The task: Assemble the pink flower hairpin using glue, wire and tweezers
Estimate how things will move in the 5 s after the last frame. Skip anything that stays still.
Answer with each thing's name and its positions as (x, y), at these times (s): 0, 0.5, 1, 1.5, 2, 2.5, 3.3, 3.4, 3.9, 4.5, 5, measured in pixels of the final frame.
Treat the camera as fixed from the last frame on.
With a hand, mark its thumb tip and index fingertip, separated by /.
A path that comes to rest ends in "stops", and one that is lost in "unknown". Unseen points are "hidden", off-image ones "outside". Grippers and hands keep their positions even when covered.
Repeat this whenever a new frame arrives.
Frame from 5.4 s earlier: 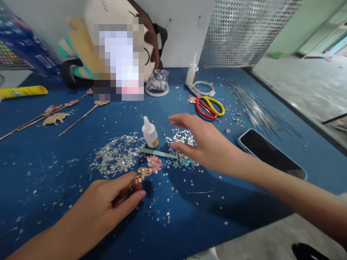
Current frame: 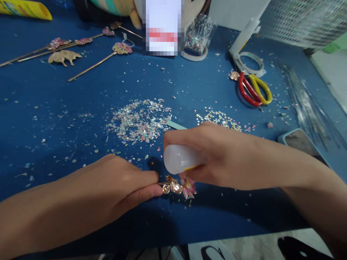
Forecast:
gold hairpin with pink flower: hidden hidden (175, 170) (168, 148) (156, 164) (150, 167) (150, 171) (151, 171) (150, 168) (153, 165) (153, 164)
white glue bottle with yellow label: (182, 159) hidden (214, 103) (222, 108) (203, 118) (195, 126) (191, 131) (191, 131) (191, 126) (193, 122) (194, 122)

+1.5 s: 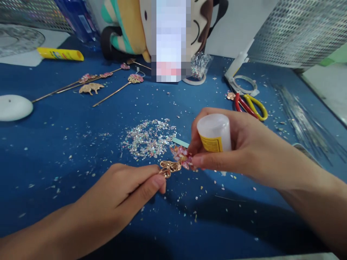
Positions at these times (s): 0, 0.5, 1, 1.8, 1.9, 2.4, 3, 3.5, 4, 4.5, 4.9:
gold hairpin with pink flower: (175, 165) (166, 179) (161, 181) (161, 185) (161, 185) (161, 182) (162, 179) (163, 178) (164, 178) stops
white glue bottle with yellow label: (215, 135) (202, 141) (195, 148) (192, 152) (193, 152) (193, 147) (194, 143) stops
left hand: (164, 172)/(157, 200) (158, 168)/(163, 175) (157, 166)/(155, 179) (155, 175)/(147, 187) (157, 176)/(147, 186) (159, 172)/(150, 182) (156, 167)/(157, 179) (139, 144)/(138, 170) (139, 166)/(159, 168) (147, 177)/(171, 176) (177, 169)/(182, 162)
right hand: (190, 171)/(197, 146) (176, 169)/(185, 150) (166, 169)/(178, 156) (165, 172)/(177, 163) (165, 170)/(177, 162) (168, 170)/(177, 157) (169, 164)/(179, 153) (170, 166)/(182, 154) (173, 165)/(183, 153) stops

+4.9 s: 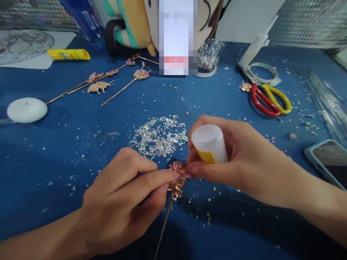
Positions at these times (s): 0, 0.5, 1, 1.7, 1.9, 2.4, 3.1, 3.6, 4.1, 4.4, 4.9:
white glue bottle with yellow label: (210, 145) (210, 144) (210, 145) (211, 146) (211, 146) (210, 151) (209, 153) (208, 153) (208, 151) stops
left hand: (189, 172)/(194, 164) (148, 173)/(174, 175) (149, 172)/(176, 172) (155, 166)/(165, 173) (157, 166)/(166, 174) (156, 169)/(166, 183) (158, 170)/(167, 185) (155, 170)/(167, 182) (154, 171)/(167, 183) (169, 169)/(171, 187) (164, 168)/(172, 186)
right hand: (188, 168)/(198, 157) (185, 164)/(194, 155) (184, 165)/(195, 156) (186, 167)/(196, 157) (186, 168)/(195, 158) (183, 169)/(194, 162) (185, 169)/(195, 166) (188, 170)/(194, 166) (187, 167)/(193, 163) (187, 165)/(193, 160) (189, 164)/(193, 160)

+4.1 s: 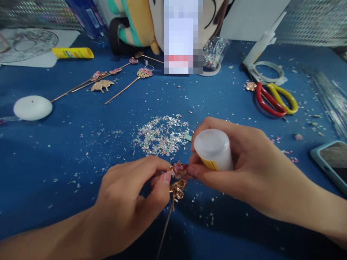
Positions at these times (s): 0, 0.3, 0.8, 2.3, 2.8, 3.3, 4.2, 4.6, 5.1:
left hand: (158, 170)/(171, 183) (173, 169)/(175, 186) (168, 167)/(175, 185) (173, 167)/(175, 185) (166, 166)/(174, 180) (154, 155)/(151, 186) (165, 162)/(174, 177) (159, 160)/(164, 178) (170, 167)/(176, 180)

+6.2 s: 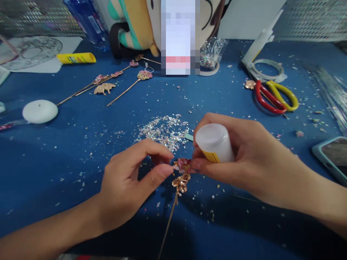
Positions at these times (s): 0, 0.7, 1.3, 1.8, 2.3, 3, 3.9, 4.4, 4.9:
gold hairpin with pink flower: (182, 180) (184, 178) (185, 179) (194, 198) stops
white glue bottle with yellow label: (215, 144) (217, 143) (232, 121) (213, 131) (207, 137) (207, 139) (207, 138) (206, 136) (205, 137)
left hand: (166, 158)/(170, 168) (172, 156)/(170, 163) (186, 186)/(195, 196) (196, 201)/(199, 217) (196, 203)/(184, 225) (199, 205)/(187, 220) (195, 204)/(191, 224) (202, 188)/(206, 200) (204, 191)/(206, 199)
right hand: (193, 161)/(203, 155) (198, 162)/(207, 156) (198, 130)/(206, 122) (202, 124)/(195, 120) (200, 127)/(195, 131) (182, 114)/(206, 132) (186, 124)/(203, 133) (190, 119)/(192, 131) (190, 119)/(192, 134)

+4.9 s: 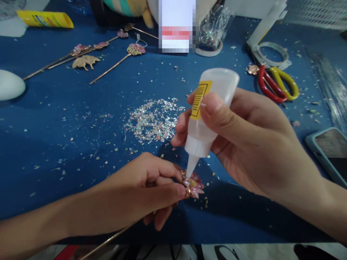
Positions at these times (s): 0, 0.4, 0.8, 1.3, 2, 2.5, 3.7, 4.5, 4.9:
gold hairpin with pink flower: (188, 188) (188, 189) (189, 189) (189, 189) (187, 189) (179, 173) (170, 154) (150, 120) (139, 101)
white glue bottle with yellow label: (210, 114) (208, 116) (209, 115) (212, 112) (215, 110) (220, 109) (226, 116) (248, 86) (234, 80)
left hand: (202, 179)/(203, 186) (196, 193)/(188, 207) (192, 194)/(179, 211) (192, 194)/(180, 214) (185, 191)/(166, 217) (176, 169)/(159, 198) (168, 156)/(162, 178) (143, 123)/(158, 121) (136, 103)/(145, 97)
right hand: (192, 91)/(194, 110) (191, 93)/(197, 111) (182, 91)/(191, 105) (186, 85)/(193, 101) (190, 81)/(203, 99) (191, 90)/(207, 99) (206, 78)/(222, 89) (245, 46)/(258, 56) (232, 60)/(236, 68)

